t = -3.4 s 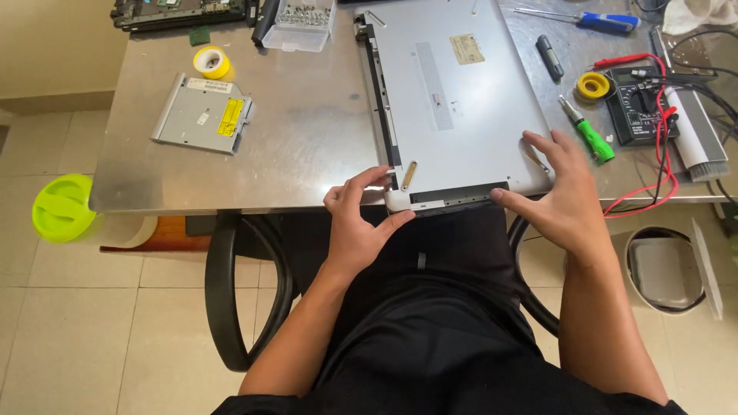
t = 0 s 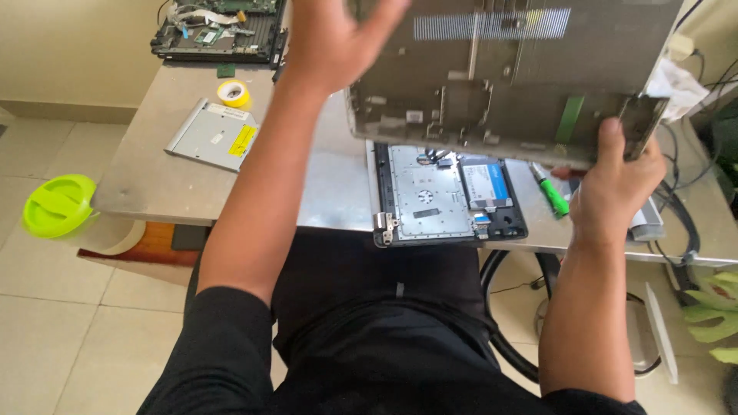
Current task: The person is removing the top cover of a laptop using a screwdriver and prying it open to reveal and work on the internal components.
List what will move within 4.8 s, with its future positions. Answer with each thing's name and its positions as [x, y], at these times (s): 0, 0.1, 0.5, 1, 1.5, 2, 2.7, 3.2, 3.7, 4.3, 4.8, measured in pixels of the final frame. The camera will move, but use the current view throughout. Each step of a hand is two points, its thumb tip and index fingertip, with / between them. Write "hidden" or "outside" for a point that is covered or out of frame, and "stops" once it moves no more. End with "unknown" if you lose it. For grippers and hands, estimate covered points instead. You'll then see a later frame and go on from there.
silver laptop bottom cover: [507, 63] [504, 77] [447, 102] [399, 120] [128, 148] [59, 202] [90, 226] [145, 195] [157, 183] [155, 181] [158, 176]
silver optical drive with yellow label: [214, 136] [214, 136] [214, 136] [214, 136] [214, 136] [214, 136] [240, 133] [203, 133] [184, 130] [194, 129] [194, 129]
yellow tape roll with white core: [234, 95] [234, 95] [234, 95] [234, 95] [234, 95] [234, 95] [234, 95] [234, 95] [234, 95] [225, 71] [238, 47]
right hand: [614, 122]/[605, 135] [609, 145]/[602, 154] [556, 152]/[557, 157] [525, 139]/[540, 133] [380, 150]/[377, 127] [217, 184]/[208, 117] [245, 151]/[264, 115] [220, 162]/[229, 113] [205, 162]/[208, 109] [237, 77]/[226, 69] [246, 58]/[247, 50]

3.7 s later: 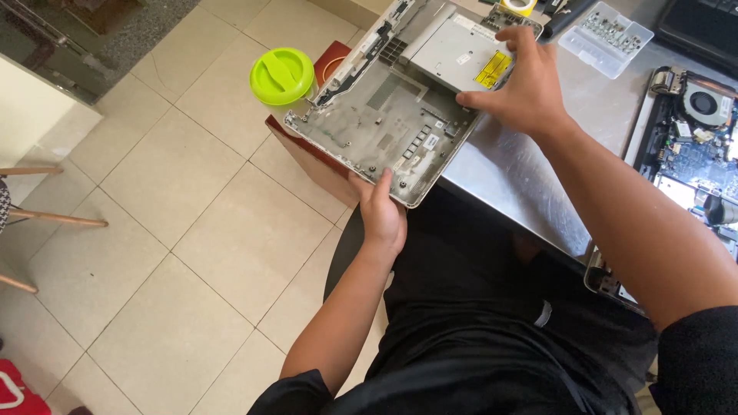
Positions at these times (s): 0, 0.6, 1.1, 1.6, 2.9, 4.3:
yellow tape roll with white core: [519, 6] outside outside hidden hidden outside
left hand: [383, 172]/[350, 169] [385, 177]/[349, 156] [381, 174]/[349, 164] [387, 176]/[360, 152] [379, 179]/[348, 158] [381, 173]/[356, 149]
right hand: [462, 99]/[500, 41] [533, 9]/outside outside outside outside [547, 35]/[545, 33]

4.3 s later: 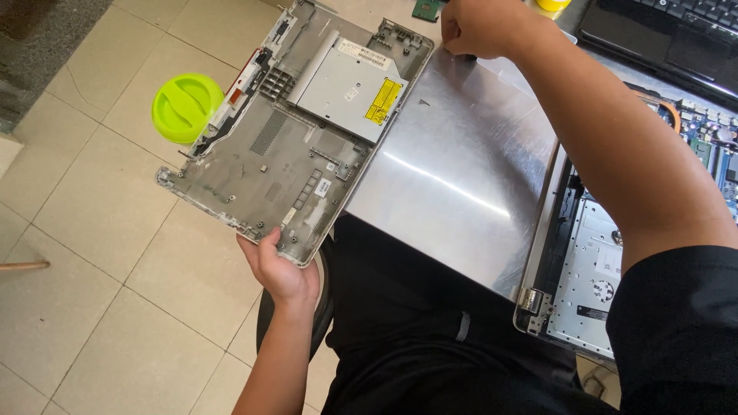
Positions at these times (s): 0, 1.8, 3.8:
silver laptop bottom cover: [300, 136] [299, 134] [306, 121]
left hand: [278, 233]/[250, 206] [274, 232]/[238, 215] [238, 232]/[174, 232]
right hand: [452, 47]/[451, 44] [506, 15]/[502, 9] [479, 41]/[475, 32]

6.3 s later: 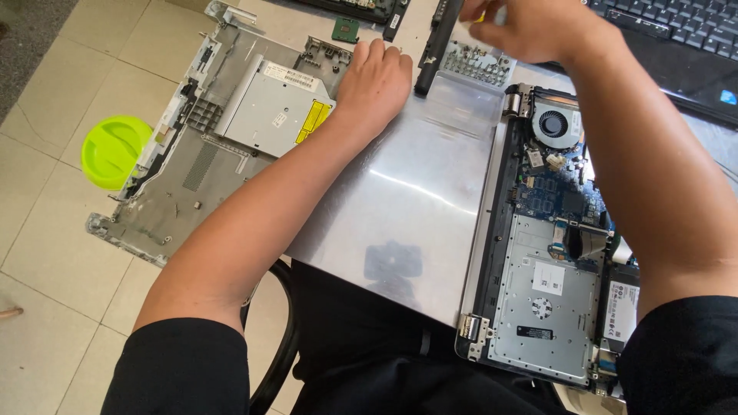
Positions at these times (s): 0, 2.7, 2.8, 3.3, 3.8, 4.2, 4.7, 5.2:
left hand: [381, 74]/[394, 68] [399, 71]/[404, 76] [399, 82]/[405, 83] [399, 80]/[403, 87] [396, 80]/[409, 77] [402, 84]/[404, 89] [389, 71]/[393, 74] [396, 71]/[404, 72]
right hand: [471, 26]/[464, 19] outside [388, 14]/[381, 7] [353, 37]/[356, 29] [354, 21]/[358, 17] [358, 29]/[365, 29] outside outside

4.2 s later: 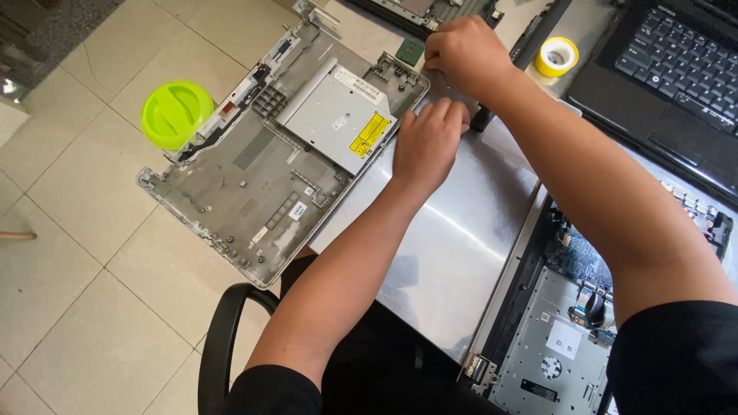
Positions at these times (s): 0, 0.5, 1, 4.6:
left hand: [460, 120]/[461, 126] [454, 107]/[457, 111] [460, 108]/[468, 111] [417, 137]/[425, 92]
right hand: [428, 58]/[434, 59] [477, 39]/[477, 38] [576, 32]/[572, 29] [640, 377]/[655, 362]

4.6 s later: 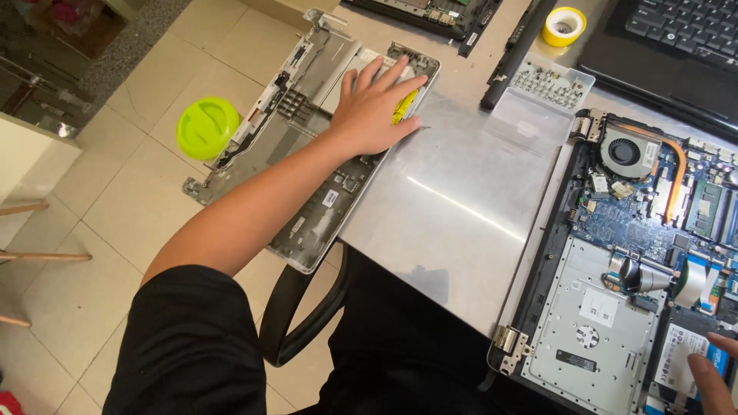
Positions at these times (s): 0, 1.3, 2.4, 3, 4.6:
laptop body with blue motherboard: [628, 259] [628, 259] [616, 284] [615, 276] [609, 273]
left hand: [421, 122]/[426, 78] [489, 118]/[496, 76] [550, 388]/[561, 320] [593, 286]/[576, 241] [573, 310]/[577, 270]
right hand: [693, 362]/[709, 345] [673, 403]/[717, 383] outside [718, 322]/[730, 309] [726, 321]/outside

